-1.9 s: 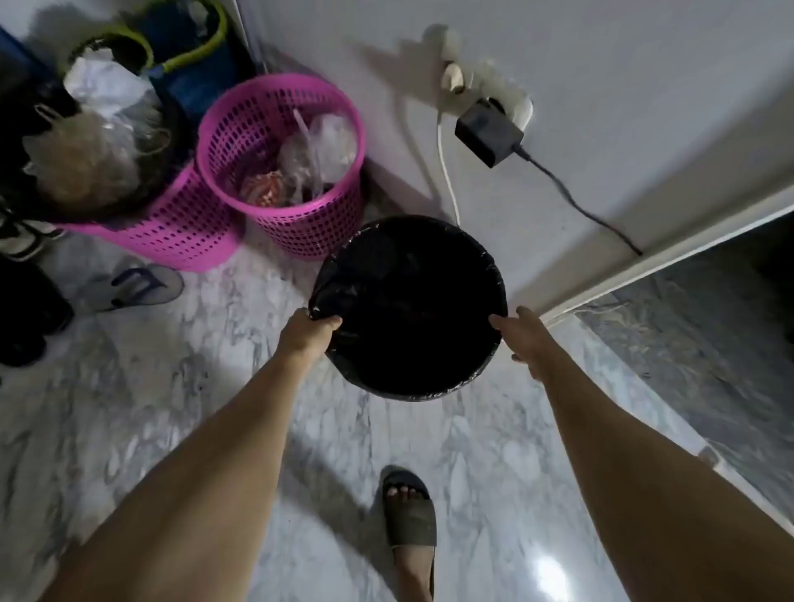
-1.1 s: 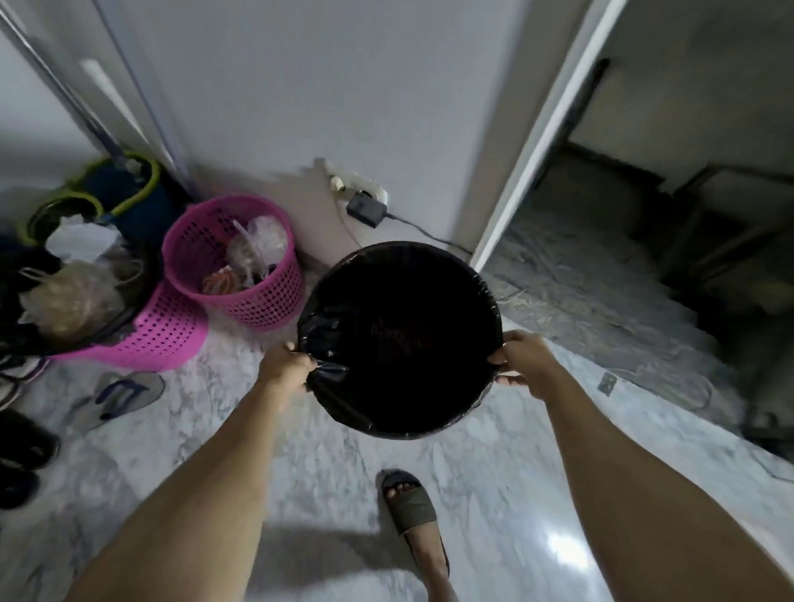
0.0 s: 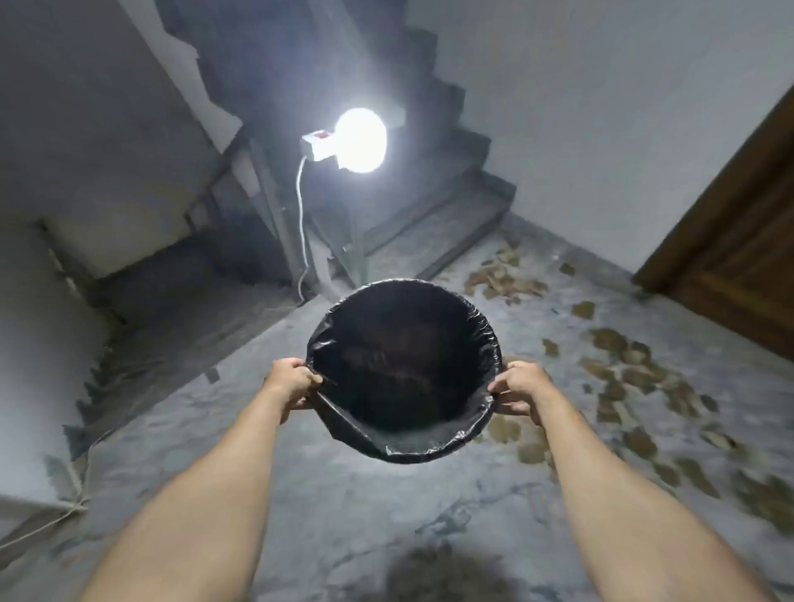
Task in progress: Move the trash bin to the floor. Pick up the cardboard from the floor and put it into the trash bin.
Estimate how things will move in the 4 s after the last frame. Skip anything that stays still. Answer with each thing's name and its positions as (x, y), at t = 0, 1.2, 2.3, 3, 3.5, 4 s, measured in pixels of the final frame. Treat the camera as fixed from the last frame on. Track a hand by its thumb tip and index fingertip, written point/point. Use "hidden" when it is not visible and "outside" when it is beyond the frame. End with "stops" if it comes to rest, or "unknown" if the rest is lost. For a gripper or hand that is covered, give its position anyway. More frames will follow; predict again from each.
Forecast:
pink trash bin with black liner: (404, 370) outside outside stops
bunch of brown cardboard scraps: hidden hidden (720, 535) (720, 535) (694, 531) (671, 507)
bunch of cream and brown cardboard scraps: hidden hidden outside (792, 568) (783, 575) (695, 545)
left hand: (316, 387)/(320, 376) outside outside (704, 542)/(726, 527) (681, 531)/(696, 525) (660, 508)/(661, 498)
right hand: (495, 396)/(495, 379) outside outside (775, 555)/(787, 579) (772, 559)/outside (693, 555)/(710, 537)

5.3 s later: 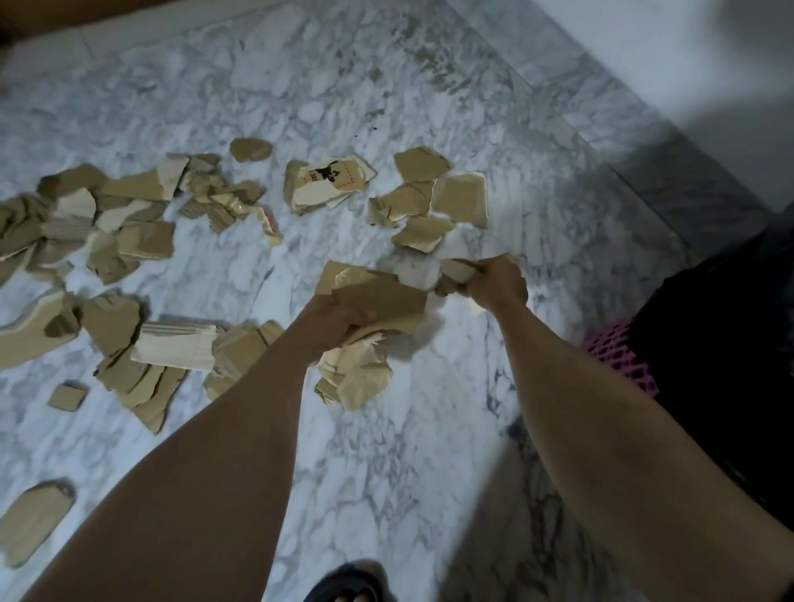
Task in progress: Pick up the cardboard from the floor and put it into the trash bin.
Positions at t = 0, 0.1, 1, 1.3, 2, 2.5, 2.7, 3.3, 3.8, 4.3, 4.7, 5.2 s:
bunch of brown cardboard scraps: (363, 329) (360, 327) (376, 291) (368, 284) (370, 404) (309, 429) (277, 485) (236, 360) (279, 325) (296, 271) (305, 244) (305, 231)
bunch of cream and brown cardboard scraps: (465, 278) (463, 276) (415, 236) (455, 225) (483, 264) (450, 299) (433, 317) (451, 253) (455, 197) (454, 197) (382, 219) (363, 214)
left hand: (371, 320)/(365, 320) (366, 316)/(359, 319) (367, 280)/(350, 263) (376, 274)/(360, 271) (365, 389)/(347, 374) (308, 403)/(293, 405) (271, 454)/(247, 470) (235, 333)/(214, 344) (280, 319)/(236, 320) (304, 256)/(288, 262) (307, 229)/(270, 230) (314, 218)/(270, 220)
right hand: (458, 286)/(463, 275) (456, 278)/(462, 272) (407, 263)/(427, 217) (441, 248)/(462, 230) (484, 278)/(499, 264) (440, 313)/(449, 298) (436, 347)/(436, 320) (439, 266)/(445, 251) (423, 202)/(477, 198) (443, 209)/(464, 206) (380, 217)/(401, 197) (376, 219)/(381, 193)

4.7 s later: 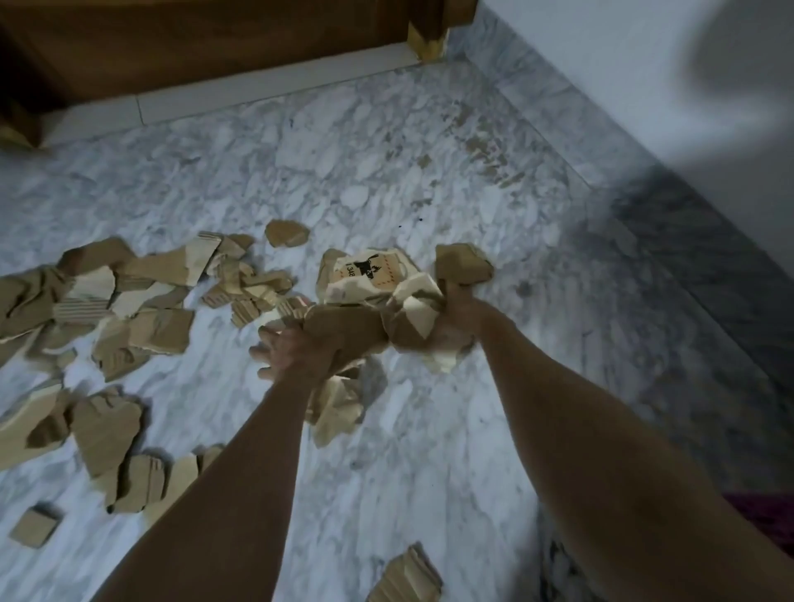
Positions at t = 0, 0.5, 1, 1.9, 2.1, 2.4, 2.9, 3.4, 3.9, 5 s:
bunch of brown cardboard scraps: (335, 362) (339, 353) (342, 329) (376, 306) (358, 315) (265, 340) (206, 532) (226, 543) (239, 538) outside
bunch of cream and brown cardboard scraps: (419, 317) (400, 313) (420, 282) (452, 269) (449, 277) (395, 313) outside (380, 596) (361, 562) (324, 569)
left hand: (338, 337)/(296, 330) (348, 325)/(298, 317) (344, 328)/(340, 315) (375, 303)/(369, 292) (370, 308)/(354, 300) (272, 338)/(259, 337) (217, 523)/(161, 515) (239, 544)/(202, 505) (232, 524)/(196, 511) outside
right hand: (419, 319)/(442, 293) (415, 325)/(422, 294) (413, 308)/(419, 277) (435, 282)/(469, 259) (424, 293)/(452, 271) (384, 337)/(386, 312) (430, 592)/(351, 554) (419, 570)/(385, 544) (396, 574)/(389, 546) (361, 570)/(338, 541)

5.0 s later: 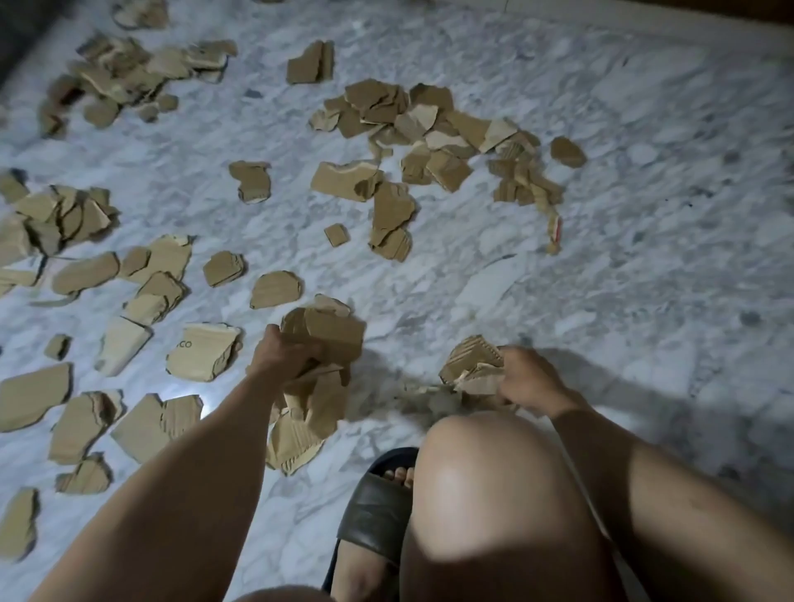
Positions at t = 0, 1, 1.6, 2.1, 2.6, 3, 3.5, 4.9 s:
bunch of brown cardboard scraps: (316, 366) (415, 243) (385, 248) (364, 255) (363, 268) (320, 260) (304, 304) (286, 329)
bunch of cream and brown cardboard scraps: (474, 372) (512, 197) (504, 210) (474, 218) (432, 260) (436, 232) (428, 236) (343, 290)
left hand: (332, 351)/(294, 340) (432, 204)/(403, 206) (397, 218)/(381, 217) (373, 222)/(355, 219) (360, 251)/(353, 240) (328, 224)/(296, 218) (293, 286)/(276, 287) (290, 293)/(277, 302)
right hand: (499, 389)/(490, 366) (504, 185)/(545, 166) (499, 203)/(520, 187) (468, 207)/(471, 181) (446, 271)/(452, 226) (447, 239)/(455, 186) (437, 245)/(436, 214) (357, 287)/(348, 259)

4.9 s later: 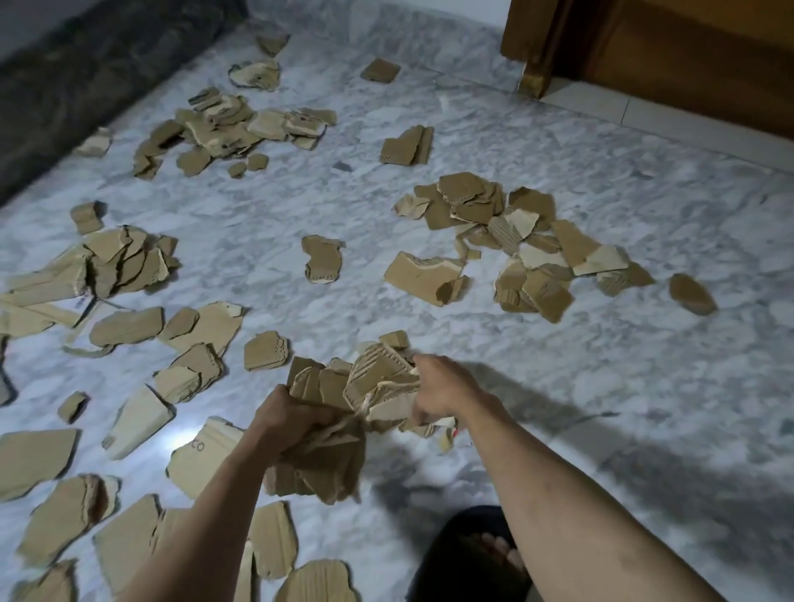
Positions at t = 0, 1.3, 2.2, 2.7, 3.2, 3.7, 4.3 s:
bunch of brown cardboard scraps: (320, 428) (344, 437) outside hidden hidden hidden hidden
bunch of cream and brown cardboard scraps: (391, 387) (410, 362) outside hidden hidden hidden hidden

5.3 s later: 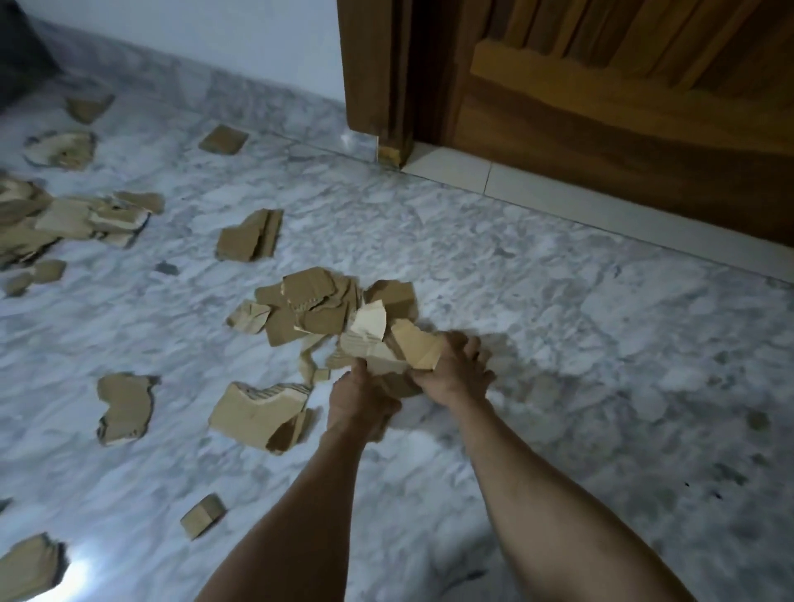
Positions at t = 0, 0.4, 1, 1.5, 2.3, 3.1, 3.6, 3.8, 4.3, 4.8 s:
stack of flat brown cardboard pieces: (382, 395) (308, 396) (283, 427) (290, 362) (306, 316) (245, 361) (111, 461) (75, 486) (83, 521) outside
bunch of light tan cardboard pieces: (421, 346) (435, 362) (384, 370) (390, 381) (374, 331) (319, 359) (276, 358) (233, 403) (223, 417) (188, 433)
left hand: (394, 404)/(363, 371) (330, 392)/(310, 381) (309, 427)/(248, 397) (316, 361)/(290, 347) (331, 319)/(296, 268) (258, 346)/(255, 339) (113, 440)/(99, 444) (81, 469)/(66, 479) (95, 493)/(65, 524) outside
right hand: (403, 375)/(436, 339) (430, 380)/(455, 339) (376, 409)/(398, 351) (379, 408)/(384, 349) (381, 309)/(383, 286) (298, 378)/(315, 361) (257, 378)/(278, 349) (219, 424)/(247, 372) (226, 428)/(235, 380) (161, 480)/(188, 421)

